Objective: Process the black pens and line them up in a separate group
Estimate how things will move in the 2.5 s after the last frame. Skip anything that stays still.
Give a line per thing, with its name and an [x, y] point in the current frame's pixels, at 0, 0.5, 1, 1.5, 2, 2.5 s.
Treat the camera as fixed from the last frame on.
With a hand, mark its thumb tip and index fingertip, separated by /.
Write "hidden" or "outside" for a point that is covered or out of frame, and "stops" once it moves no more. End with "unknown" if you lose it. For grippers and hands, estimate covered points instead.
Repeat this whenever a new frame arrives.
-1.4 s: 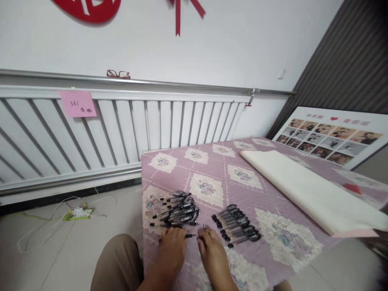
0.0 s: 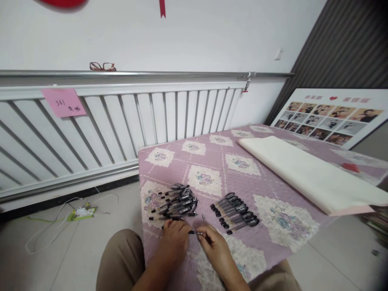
right hand: [200, 234]/[195, 233] [200, 236]/[197, 235] [199, 235]/[197, 235] [199, 236]/[197, 236] [198, 236]/[196, 239] [198, 236]/[197, 241]

